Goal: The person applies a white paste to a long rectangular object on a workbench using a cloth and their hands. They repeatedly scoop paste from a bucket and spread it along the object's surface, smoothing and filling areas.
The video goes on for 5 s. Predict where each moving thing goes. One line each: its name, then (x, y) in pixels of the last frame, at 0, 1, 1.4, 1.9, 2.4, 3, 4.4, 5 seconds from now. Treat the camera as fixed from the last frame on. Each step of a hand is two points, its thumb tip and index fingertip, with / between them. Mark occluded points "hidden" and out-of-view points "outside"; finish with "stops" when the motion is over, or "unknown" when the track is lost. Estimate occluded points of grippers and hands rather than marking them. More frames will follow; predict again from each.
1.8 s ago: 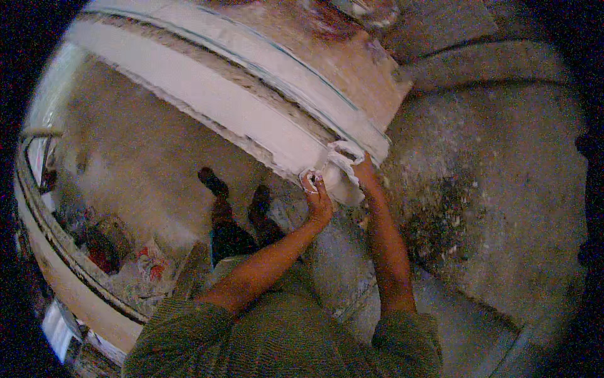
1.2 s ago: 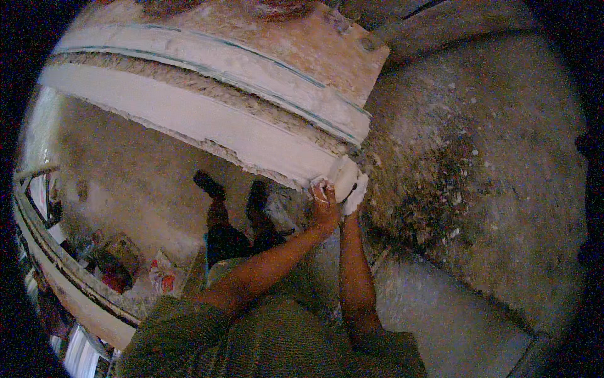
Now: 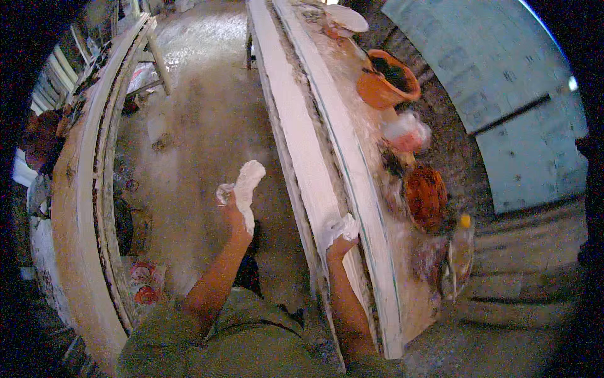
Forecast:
plaster-coated profile scraper: (246, 189) (289, 102) (295, 109) (296, 106) (306, 137) (348, 271) outside (433, 312)
white plaster-soaked wad: (343, 230) (313, 126) (314, 111) (318, 112) (327, 141) (368, 271) outside (406, 326)
left hand: (233, 190)/(232, 184) (280, 104)/(275, 100) (286, 106)/(282, 103) (288, 107)/(282, 104) (296, 138)/(290, 135) (338, 275)/(331, 267) outside (413, 334)/(415, 320)
right hand: (341, 222)/(344, 217) (306, 125)/(309, 120) (307, 105)/(307, 103) (312, 108)/(311, 106) (318, 137)/(318, 132) (359, 269)/(358, 260) outside/(376, 377) (397, 329)/(401, 323)

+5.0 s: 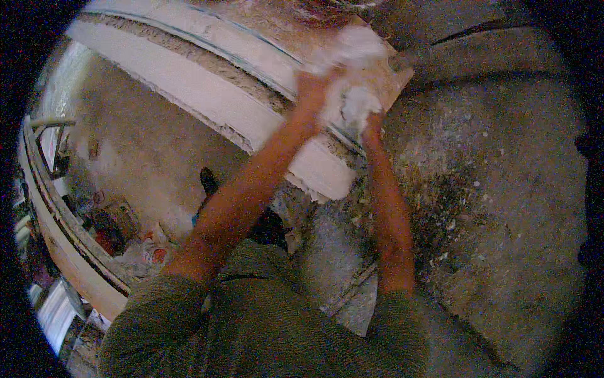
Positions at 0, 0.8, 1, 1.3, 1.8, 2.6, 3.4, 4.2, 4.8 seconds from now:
plaster-coated profile scraper: (347, 49) (90, 127) (77, 105) (62, 96) hidden hidden hidden hidden hidden
white plaster-soaked wad: (359, 107) (281, 68) (239, 35) (193, 14) outside hidden hidden hidden hidden
left hand: (341, 93)/(332, 74) (84, 130)/(95, 124) (72, 109)/(81, 104) (59, 97)/(66, 92) unknown
right hand: (348, 115)/(349, 106) (272, 69)/(273, 60) (231, 35)/(235, 26) (186, 14)/(191, 8) outside unknown

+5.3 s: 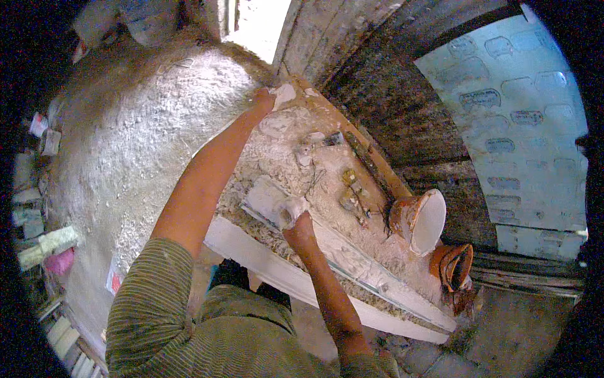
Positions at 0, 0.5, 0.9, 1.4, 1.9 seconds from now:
plaster-coated profile scraper: (280, 96) (298, 116) (303, 119) (240, 156) (228, 167)
white plaster-soaked wad: (292, 211) (297, 217) (307, 218) (301, 175) (279, 195)
left hand: (275, 95)/(265, 90) (309, 138)/(302, 125) (302, 115)/(293, 104) (239, 164)/(236, 156) (226, 182)/(210, 176)
right hand: (284, 227)/(290, 209) (286, 229)/(292, 212) (293, 226)/(295, 208) (285, 182)/(289, 167) (273, 202)/(280, 200)

